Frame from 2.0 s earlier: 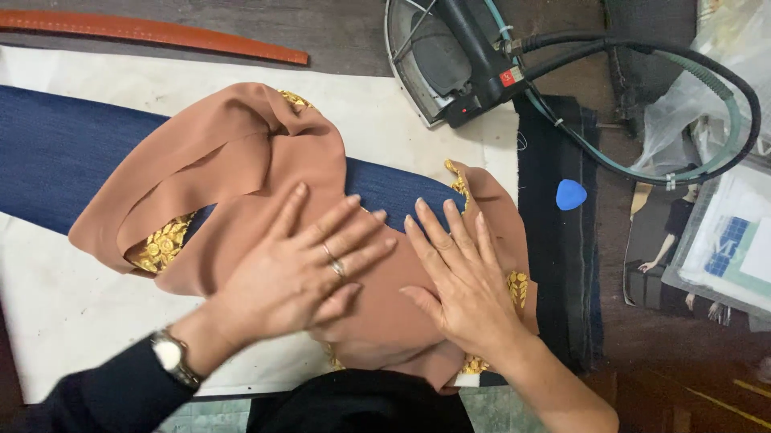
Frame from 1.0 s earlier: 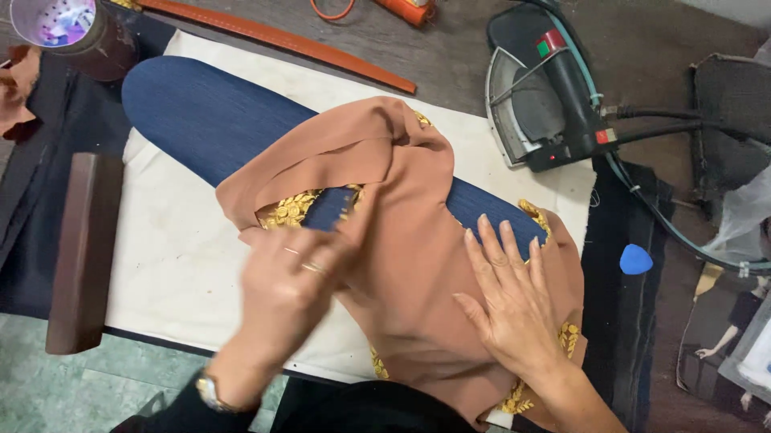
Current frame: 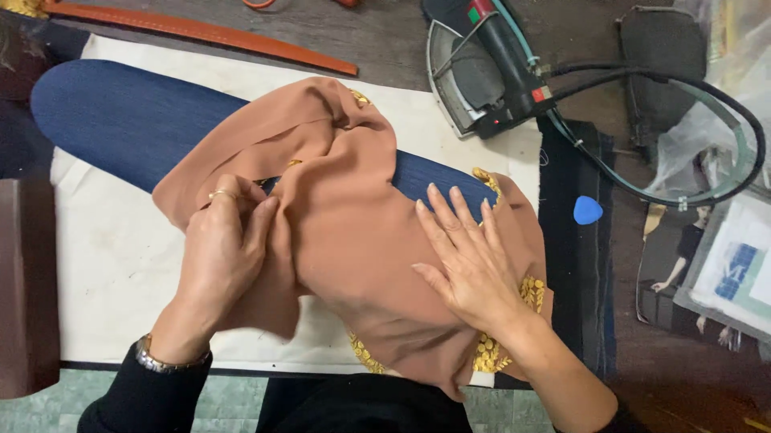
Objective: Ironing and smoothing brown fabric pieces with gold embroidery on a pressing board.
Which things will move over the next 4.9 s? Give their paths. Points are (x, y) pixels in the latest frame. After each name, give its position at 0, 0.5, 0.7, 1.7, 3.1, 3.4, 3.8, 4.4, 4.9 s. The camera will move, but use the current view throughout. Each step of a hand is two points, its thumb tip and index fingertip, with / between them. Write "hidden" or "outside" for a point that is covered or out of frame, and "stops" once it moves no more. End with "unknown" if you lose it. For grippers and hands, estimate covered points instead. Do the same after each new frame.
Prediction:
brown fabric with gold embroidery: (355, 235) (361, 236) (359, 240) (332, 231) (342, 231) (339, 228) (343, 225) (356, 231) (355, 234)
steam iron with black handle: (484, 75) (484, 75) (484, 75) (484, 75) (484, 75) (482, 75) (521, 59) (525, 274) (477, 258)
left hand: (269, 203)/(256, 206) (389, 240)/(411, 204) (383, 246)/(409, 209) (445, 294)/(480, 260) (442, 294)/(471, 259) (454, 290)/(480, 247) (433, 291)/(464, 247) (371, 225)/(395, 199) (349, 219)/(374, 181)
right hand: (413, 267)/(419, 206) (417, 265)/(422, 205) (439, 263)/(455, 201) (504, 202)/(482, 189) (507, 75)/(522, 40) (472, 26)/(481, 41) (512, 12)/(528, 35) (549, 304)/(562, 300) (485, 284)/(505, 240)

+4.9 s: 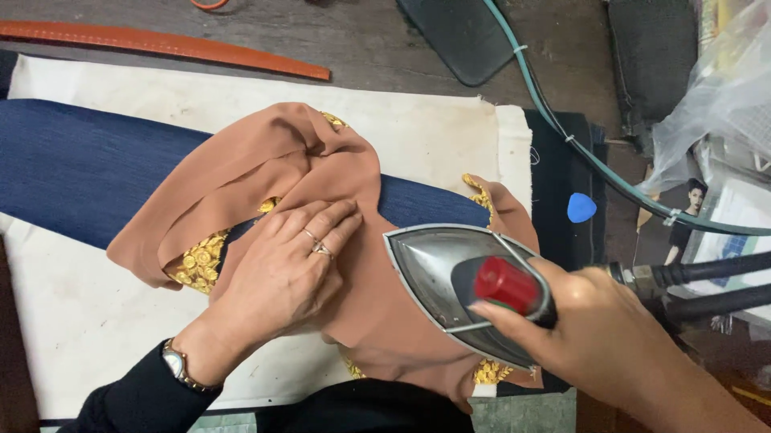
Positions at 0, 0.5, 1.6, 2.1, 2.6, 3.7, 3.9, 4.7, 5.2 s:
brown fabric with gold embroidery: (343, 253) (352, 256) (346, 258) (349, 259) (349, 259) (349, 259) (349, 259) (353, 258) (379, 294)
steam iron with black handle: (476, 289) (512, 300) (431, 268) (447, 273) (549, 280) (468, 65) (465, 64) (472, 66) (472, 66)
dark brown wooden pressing block: (13, 349) (13, 349) (13, 349) hidden hidden hidden hidden outside outside
left hand: (334, 258)/(359, 217) (352, 250)/(380, 210) (293, 277)/(310, 263) unknown
right hand: (486, 321)/(504, 267) (518, 309)/(531, 313) (410, 265)/(439, 263) (421, 273)/(454, 272) (562, 279)/(572, 282) (448, 14)/(477, 21) (486, 34)/(503, 25) (521, 277)/(529, 279) (591, 253)/(596, 252)

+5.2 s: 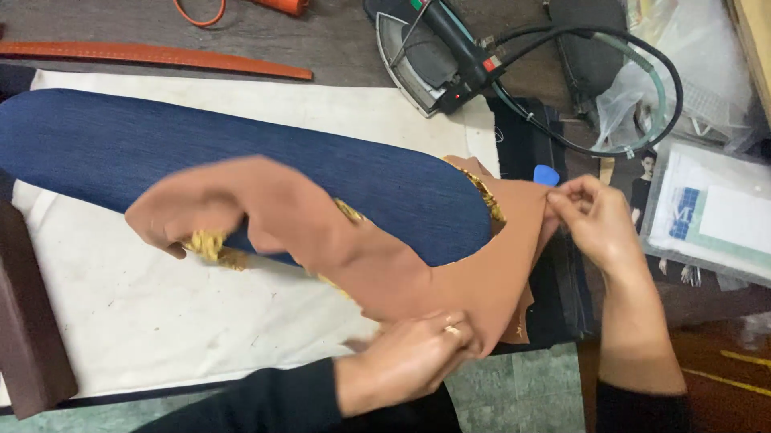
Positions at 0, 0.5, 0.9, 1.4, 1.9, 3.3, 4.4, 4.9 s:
brown fabric with gold embroidery: (367, 265) (377, 322) (377, 326) (376, 317) (417, 317) (377, 265) (367, 234) (360, 222)
left hand: (463, 350)/(457, 348) (331, 287)/(314, 286) (355, 337)/(350, 312) (357, 337)/(340, 327) (305, 363)/(308, 349) (269, 272)/(251, 253) (286, 94)/(288, 93) (243, 207)/(209, 168)
right hand: (546, 199)/(551, 199) (524, 193)/(527, 195) (477, 200)/(451, 189) (506, 219)/(492, 215) (625, 147)/(630, 162) (486, 209)/(483, 179) (457, 246)/(475, 168) (404, 295)/(396, 242)

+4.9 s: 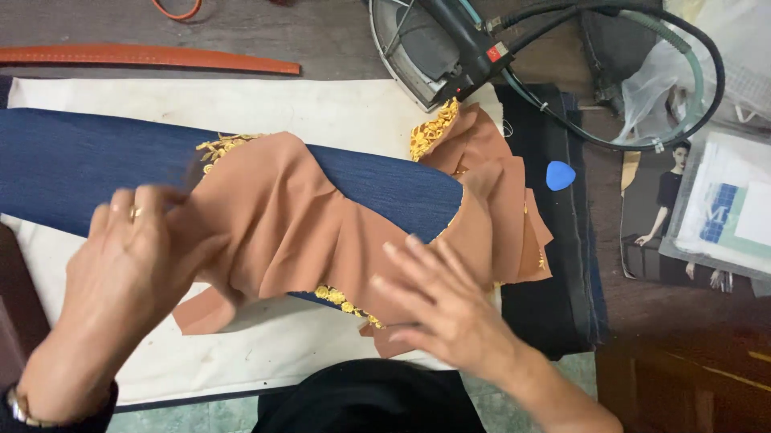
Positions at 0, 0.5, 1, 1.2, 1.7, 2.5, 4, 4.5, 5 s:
brown fabric with gold embroidery: (349, 241) (331, 238) (318, 230) (322, 237) (338, 245) (338, 239) (330, 220) stops
left hand: (216, 239)/(178, 198) (130, 115)/(139, 110) (347, 268)/(374, 239) (341, 257)/(363, 231) (344, 209)/(333, 196) (357, 232)/(360, 222) (362, 282)/(390, 223) (351, 237)/(364, 207) (361, 265)/(383, 221)
right hand: (388, 336)/(378, 280) (387, 323)/(350, 299) (409, 315)/(384, 284) (427, 267)/(413, 239) (403, 288)/(389, 248) (414, 284)/(401, 246) (427, 274)/(417, 251) (424, 264)/(418, 245) (415, 268)/(406, 237)

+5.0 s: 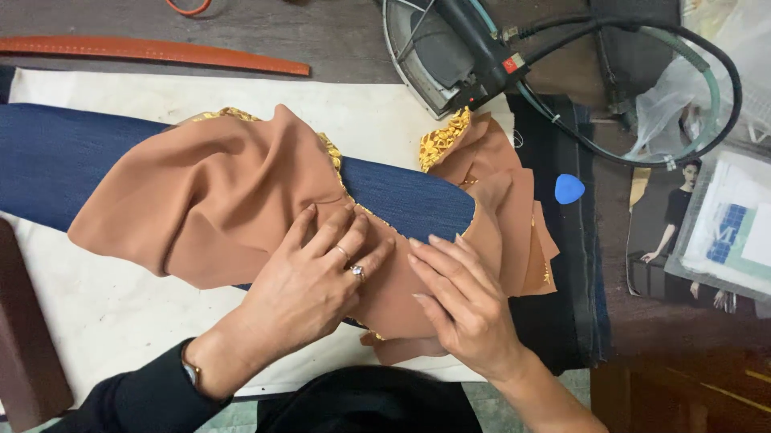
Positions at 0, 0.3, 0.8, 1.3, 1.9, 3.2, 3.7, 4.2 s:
brown fabric with gold embroidery: (331, 235) (329, 237) (341, 257) (342, 259) (344, 260) (338, 238) (328, 228) (326, 225)
steam iron with black handle: (449, 58) (449, 58) (449, 58) (449, 58) (449, 58) (449, 58) (435, 44) (442, 46)
left hand: (362, 282)/(387, 239) (341, 276)/(365, 227) (367, 215)/(363, 207) (362, 207)/(360, 213) (382, 230)/(372, 231) (349, 259)/(368, 223) (346, 286)/(382, 240) (371, 288)/(405, 253)
right hand: (418, 291)/(410, 258) (405, 289)/(394, 255) (405, 294)/(402, 267) (409, 291)/(405, 266) (408, 292)/(405, 261) (420, 293)/(415, 268) (472, 46)/(484, 15) outside/(441, 8)

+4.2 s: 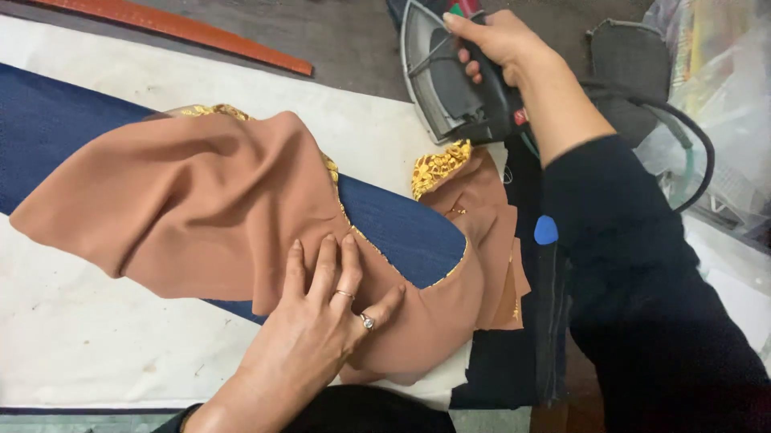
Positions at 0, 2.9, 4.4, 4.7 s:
brown fabric with gold embroidery: (319, 247) (185, 303) stops
steam iron with black handle: (458, 78) (515, 335) (425, 75) (434, 71)
left hand: (360, 321)/(400, 289) (233, 314)/(213, 326) unknown
right hand: (444, 24)/(463, 42) (509, 335)/(508, 292) (422, 32)/(454, 27) (436, 223)/(431, 216)

